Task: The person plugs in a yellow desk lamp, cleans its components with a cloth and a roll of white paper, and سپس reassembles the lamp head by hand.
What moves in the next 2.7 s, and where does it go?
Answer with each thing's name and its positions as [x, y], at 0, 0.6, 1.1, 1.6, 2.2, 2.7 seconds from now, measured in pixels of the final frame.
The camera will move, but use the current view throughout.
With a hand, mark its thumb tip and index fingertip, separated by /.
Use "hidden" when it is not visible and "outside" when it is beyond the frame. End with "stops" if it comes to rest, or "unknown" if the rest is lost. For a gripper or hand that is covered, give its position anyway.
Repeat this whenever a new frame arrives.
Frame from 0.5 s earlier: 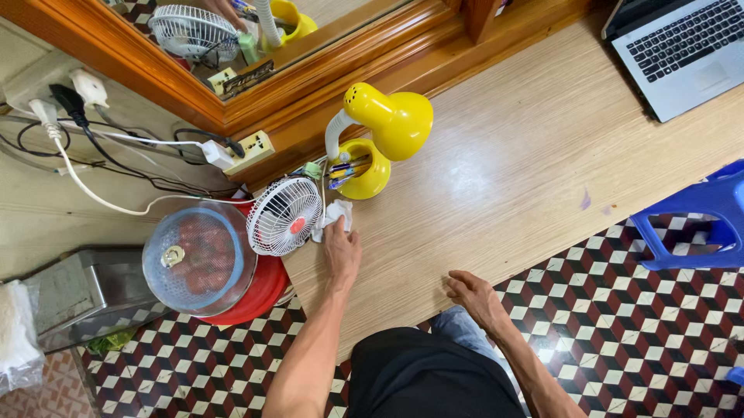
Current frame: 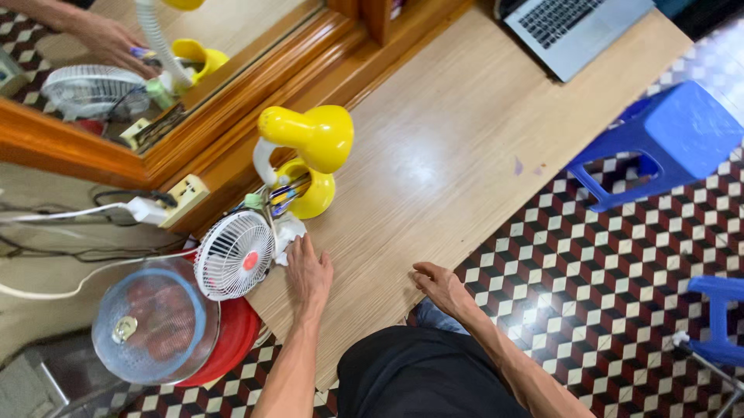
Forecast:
crumpled white paper tissue: [287, 233] [422, 275] [547, 308] outside outside outside
left hand: [327, 254]/[306, 233] [417, 274]/[417, 267] [551, 305]/[554, 288] outside outside outside
right hand: [419, 274]/[419, 266] [450, 271]/[445, 267] [568, 311]/[552, 295] outside outside outside

